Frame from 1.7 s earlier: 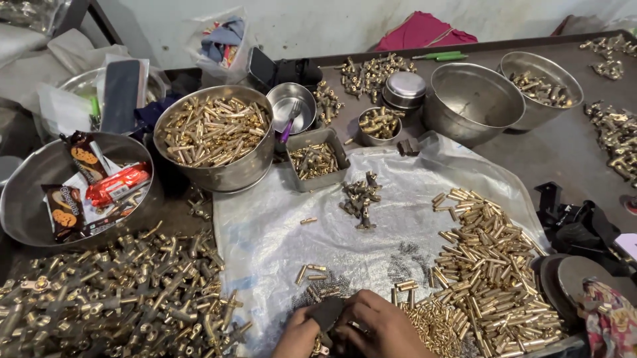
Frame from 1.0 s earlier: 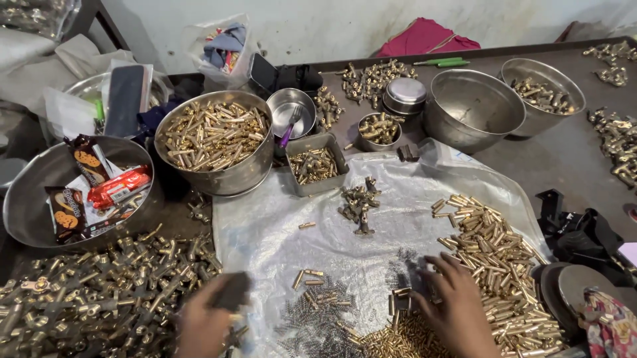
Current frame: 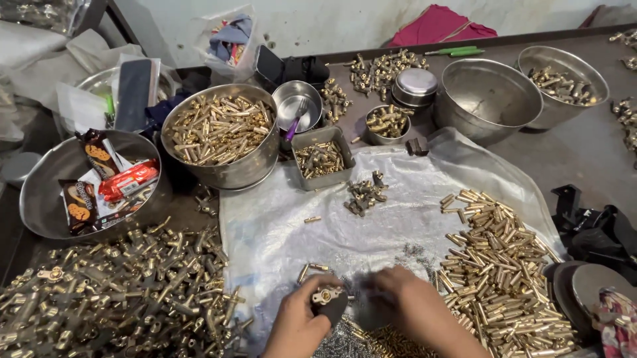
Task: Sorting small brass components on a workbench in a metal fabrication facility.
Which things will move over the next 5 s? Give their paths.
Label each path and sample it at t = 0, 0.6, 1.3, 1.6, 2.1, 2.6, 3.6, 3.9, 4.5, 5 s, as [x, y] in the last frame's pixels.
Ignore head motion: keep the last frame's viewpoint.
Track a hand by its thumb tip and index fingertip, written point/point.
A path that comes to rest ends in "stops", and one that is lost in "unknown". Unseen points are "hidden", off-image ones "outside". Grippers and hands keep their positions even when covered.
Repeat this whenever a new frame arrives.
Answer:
brass valve body: [325, 296] [346, 330] [334, 318] [342, 319] [342, 325] [335, 330] [326, 318] [325, 320] [339, 342] [336, 345]
left hand: [337, 305]/[338, 277] [348, 347]/[358, 323] [351, 326]/[354, 316] [347, 338]/[356, 317] [349, 341]/[356, 328] [337, 312]/[346, 316] [318, 293]/[332, 318] [316, 296]/[330, 310] [338, 308]/[362, 308] [335, 308]/[359, 320]
right hand: [371, 298]/[362, 280] [362, 334]/[361, 325] [442, 240]/[445, 230] [365, 308]/[358, 301] [353, 329]/[350, 319] [417, 308]/[410, 294] [345, 320]/[342, 309] [336, 324]/[334, 310] [345, 330]/[343, 325] [340, 334]/[338, 331]

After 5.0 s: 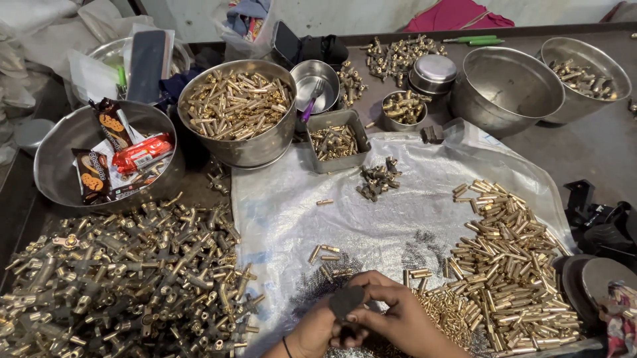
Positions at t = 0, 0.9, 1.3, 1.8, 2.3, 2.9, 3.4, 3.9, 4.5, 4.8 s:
small cluster of brass valve bodies: [378, 179] [378, 179] [378, 179] [378, 179] [376, 179] [361, 231] stops
brass valve body: [350, 324] [326, 291] [331, 289] [336, 293] [333, 294] [340, 300] hidden hidden hidden hidden
brass valve body: hidden hidden hidden hidden hidden hidden [338, 278] [332, 279] [343, 301] [338, 288]
left hand: [351, 289]/[374, 302] [315, 260]/[338, 292] [320, 265]/[340, 285] [325, 271]/[342, 282] [326, 268]/[341, 285] [334, 292]/[350, 278] [335, 300]/[337, 275] [337, 300]/[341, 275] [346, 313]/[353, 295] [346, 304]/[358, 289]
right hand: [355, 314]/[353, 311] [360, 267]/[351, 251] [350, 276]/[347, 266] [348, 285]/[350, 277] [364, 194]/[373, 174] [382, 258]/[375, 234] [356, 278]/[355, 259] [371, 274]/[366, 254] [361, 298]/[357, 289] [463, 226]/[467, 212]

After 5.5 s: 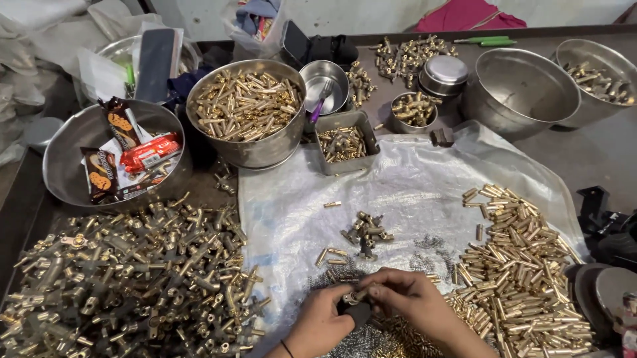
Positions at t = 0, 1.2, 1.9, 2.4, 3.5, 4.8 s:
brass valve body: [352, 297] [337, 308] [334, 314] [328, 307] [340, 304] hidden
left hand: [350, 318]/[357, 298] [342, 284]/[354, 296] [346, 287]/[357, 297] [325, 269]/[344, 286] [339, 283]/[355, 292] [343, 294]/[354, 276]
right hand: [375, 296]/[363, 291] [418, 321]/[407, 302] [411, 311]/[403, 293] [358, 295]/[357, 286] [381, 250]/[385, 233] [397, 311]/[382, 285]

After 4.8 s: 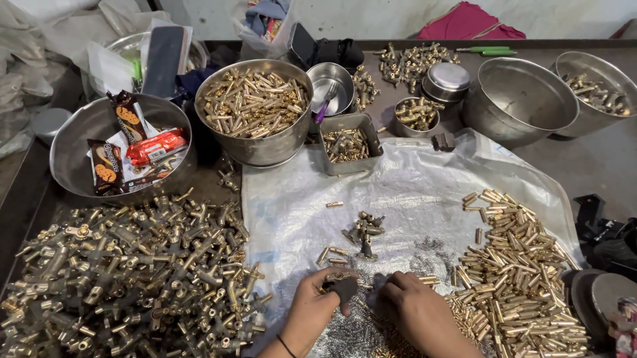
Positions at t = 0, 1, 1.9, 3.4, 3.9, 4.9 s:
brass valve body: [332, 283] [369, 332] [355, 305] [336, 306] [333, 303] [339, 314]
left hand: [344, 293]/[355, 276] [357, 346]/[380, 325] [362, 318]/[367, 306] [344, 280]/[356, 292] [329, 266]/[343, 290] [340, 284]/[353, 285]
right hand: [396, 312]/[382, 286] [341, 257]/[341, 244] [375, 292]/[368, 287] [407, 318]/[395, 305] [402, 323]/[397, 308] [363, 304]/[364, 296]

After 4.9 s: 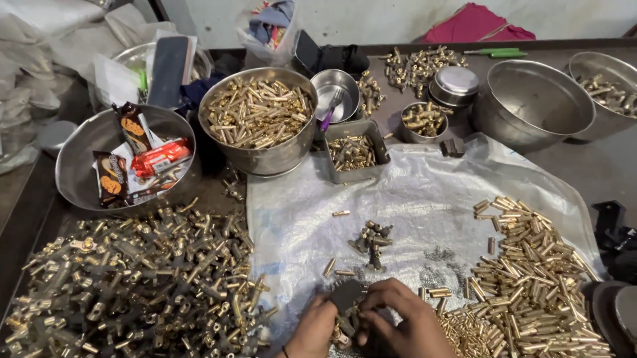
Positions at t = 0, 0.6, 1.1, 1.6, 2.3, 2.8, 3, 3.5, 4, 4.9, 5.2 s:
brass valve body: [345, 326] [336, 310] [336, 306] [334, 308] [323, 298] [285, 279] [187, 281] hidden hidden hidden hidden
brass valve body: hidden hidden hidden hidden hidden hidden hidden hidden hidden [353, 277] [383, 318]
left hand: [346, 295]/[360, 296] [328, 269]/[357, 301] [328, 271]/[352, 295] [328, 274]/[352, 298] [309, 266]/[335, 285] [281, 265]/[300, 267] [177, 250]/[194, 244] [239, 257]/[223, 227] [356, 275]/[371, 232] [367, 296]/[366, 272] [385, 336]/[392, 315]
right hand: [370, 317]/[371, 309] [555, 273]/[529, 264] [405, 315]/[404, 297] [426, 289]/[459, 254] [554, 289]/[544, 277] [385, 317]/[382, 301] [385, 314]/[382, 300] [404, 307]/[411, 277] [543, 340]/[538, 308] [470, 277]/[467, 260] [426, 316]/[421, 303]

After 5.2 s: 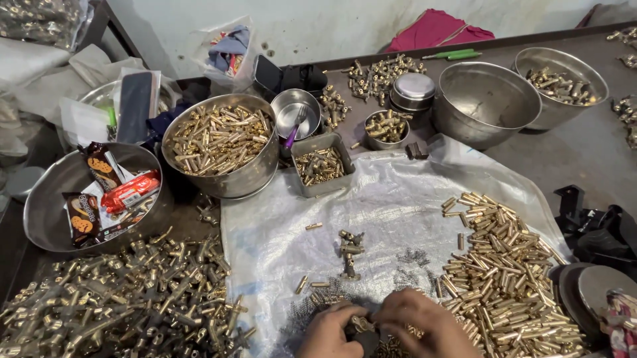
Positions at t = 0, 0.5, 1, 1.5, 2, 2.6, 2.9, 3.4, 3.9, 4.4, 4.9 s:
brass valve body: [359, 325] [357, 340] [349, 326] [347, 321] [345, 323] [344, 326] [352, 333] [359, 346] [334, 328] [327, 326] [326, 327]
left hand: [361, 343]/[369, 322] [363, 357]/[358, 326] [360, 339]/[362, 326] [355, 336]/[356, 313] [349, 342]/[358, 316] [356, 337]/[357, 319] [346, 350]/[358, 323] [362, 348]/[364, 351] [332, 305]/[346, 329] [323, 299]/[338, 332] [326, 308]/[339, 331]
right hand: [396, 319]/[390, 306] [374, 344]/[373, 334] [455, 241]/[467, 229] [465, 292]/[447, 284] [430, 310]/[413, 295] [368, 321]/[359, 314] [366, 320]/[361, 320] [370, 349]/[367, 337] [443, 311]/[441, 297] [419, 303]/[425, 293] [417, 325]/[409, 304]

